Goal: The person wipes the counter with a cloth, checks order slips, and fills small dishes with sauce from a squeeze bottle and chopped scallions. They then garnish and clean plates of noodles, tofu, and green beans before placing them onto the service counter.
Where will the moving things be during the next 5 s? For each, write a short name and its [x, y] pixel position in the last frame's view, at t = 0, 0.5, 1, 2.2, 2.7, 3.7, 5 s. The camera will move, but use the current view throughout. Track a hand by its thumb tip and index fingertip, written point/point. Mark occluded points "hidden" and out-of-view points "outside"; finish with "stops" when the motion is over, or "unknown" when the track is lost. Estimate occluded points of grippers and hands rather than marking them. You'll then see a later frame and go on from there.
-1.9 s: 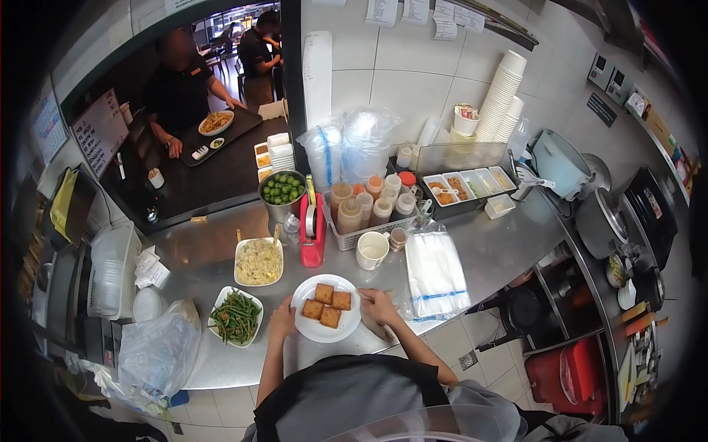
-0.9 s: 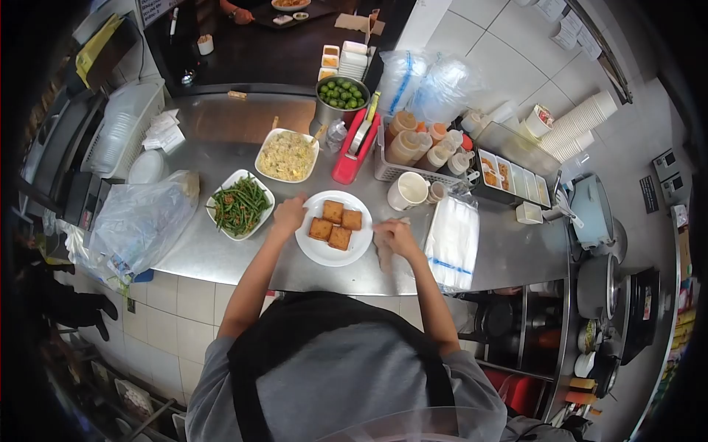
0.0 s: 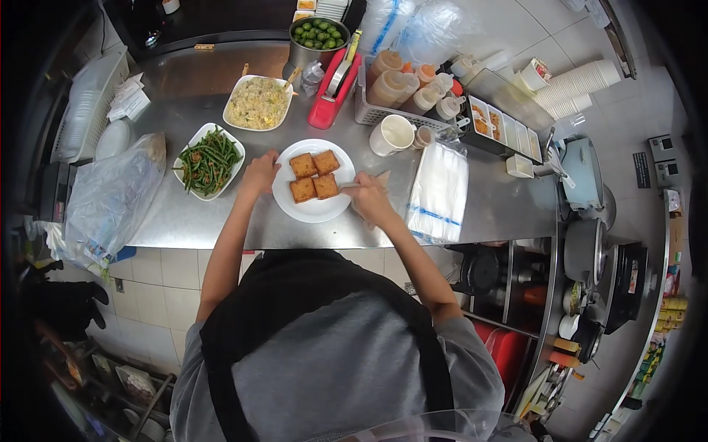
white plate of fried tofu squares: [314, 180] [316, 178] [315, 177] [217, 34] [235, 16] stops
square white bowl of green beans: [209, 161] [209, 161] [209, 161] [209, 161] [209, 161] [209, 161] [423, 190]
brown wiping cloth: [373, 202] [355, 214] [380, 250] [344, 199] [323, 188] [323, 190] [345, 192]
left hand: [280, 166]/[276, 162] [279, 171]/[277, 166] [274, 179]/[272, 174] [200, 49]/[191, 50] [215, 34]/[213, 35] [171, 187]/[169, 196] [418, 222]/[397, 194]
right hand: [357, 197]/[345, 195] [348, 209]/[342, 205] [379, 273]/[372, 270] [365, 207]/[363, 200] [334, 190]/[336, 184] [336, 180]/[345, 173] [544, 143]/[559, 147]

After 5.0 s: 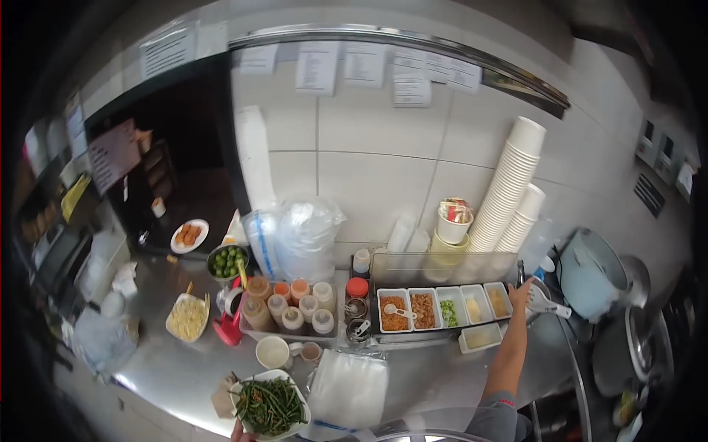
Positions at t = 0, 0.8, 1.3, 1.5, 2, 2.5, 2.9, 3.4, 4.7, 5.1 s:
square white bowl of green beans: [271, 406] [331, 416] [366, 401] [378, 395] [401, 382] [416, 387] stops
metal tongs: [521, 274] [519, 281] [538, 309] [536, 319] [561, 356] [460, 395] [444, 389] [451, 400] [454, 378] [443, 381]
left hand: [259, 431]/[252, 406] outside/[303, 424] [332, 429]/[335, 401] [339, 418]/[345, 391] [364, 398]/[375, 373] [384, 401]/[394, 378] [389, 407]/[402, 386] [385, 399]/[396, 381] [384, 405]/[395, 384] [384, 406]/[398, 386]
right hand: [510, 288]/[533, 279] [514, 288]/[523, 280] [546, 306]/[556, 307] [539, 326]/[547, 326] [539, 374]/[537, 368] [476, 420]/[493, 402] [461, 404]/[469, 389] [480, 411]/[484, 398] [478, 394]/[487, 376] [471, 390]/[480, 379]

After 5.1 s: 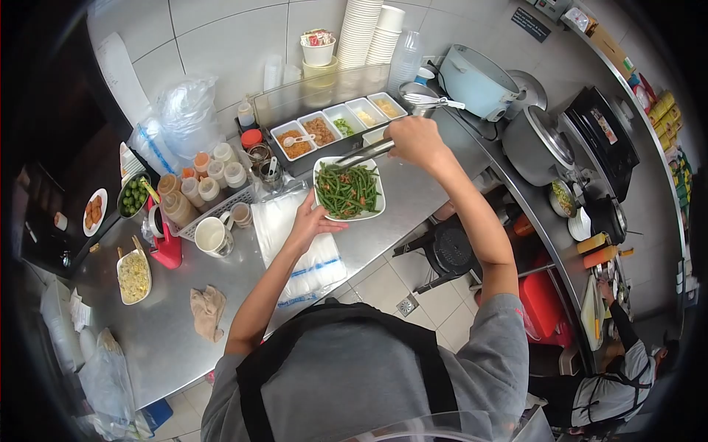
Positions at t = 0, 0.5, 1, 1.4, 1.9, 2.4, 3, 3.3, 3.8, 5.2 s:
square white bowl of green beans: [350, 189] [347, 184] [344, 182] [336, 175] [221, 229] [177, 342] [156, 342] [156, 342] [156, 342] [151, 350]
brown wiping cloth: [208, 312] [208, 312] [208, 312] [208, 312] [208, 312] [208, 312] [208, 312] [208, 320] [222, 304] [181, 323]
metal tongs: [363, 156] [349, 169] [372, 151] [390, 127] [455, 89] [415, 94] hidden hidden hidden hidden
left hand: [326, 209]/[327, 188] [325, 204]/[321, 185] [321, 203]/[322, 184] [311, 205]/[305, 177] [223, 267]/[207, 250] [198, 368]/[185, 363] [160, 372]/[158, 368] [185, 350]/[172, 337] [161, 380]/[151, 376] [130, 367]/[129, 356]
right hand: [392, 154]/[395, 142] [380, 167]/[378, 152] [407, 155]/[407, 139] [422, 138]/[422, 122] [457, 105]/[457, 109] [413, 97]/[428, 94] [206, 294]/[203, 285] [194, 327]/[196, 323] [195, 296]/[196, 290] [149, 319]/[149, 315]

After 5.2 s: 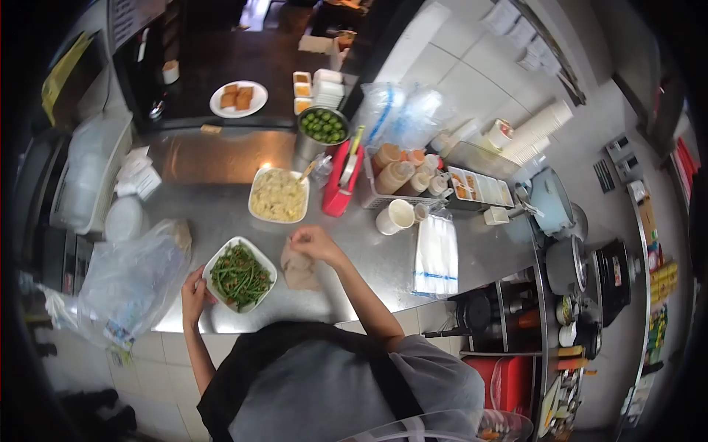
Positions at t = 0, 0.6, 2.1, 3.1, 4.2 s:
square white bowl of green beans: [240, 275] [241, 276] [244, 281] [236, 271] [237, 256]
brown wiping cloth: [299, 266] [291, 272] [284, 273] [281, 278] [261, 288]
left hand: [202, 281]/[206, 268] [202, 280]/[207, 267] [228, 251]/[230, 247] [206, 290]/[207, 277] [229, 288]/[224, 284]
right hand: [292, 247]/[294, 244] [256, 241]/[252, 234] [263, 257]/[256, 261] [275, 264]/[273, 261] [266, 258]/[263, 257]

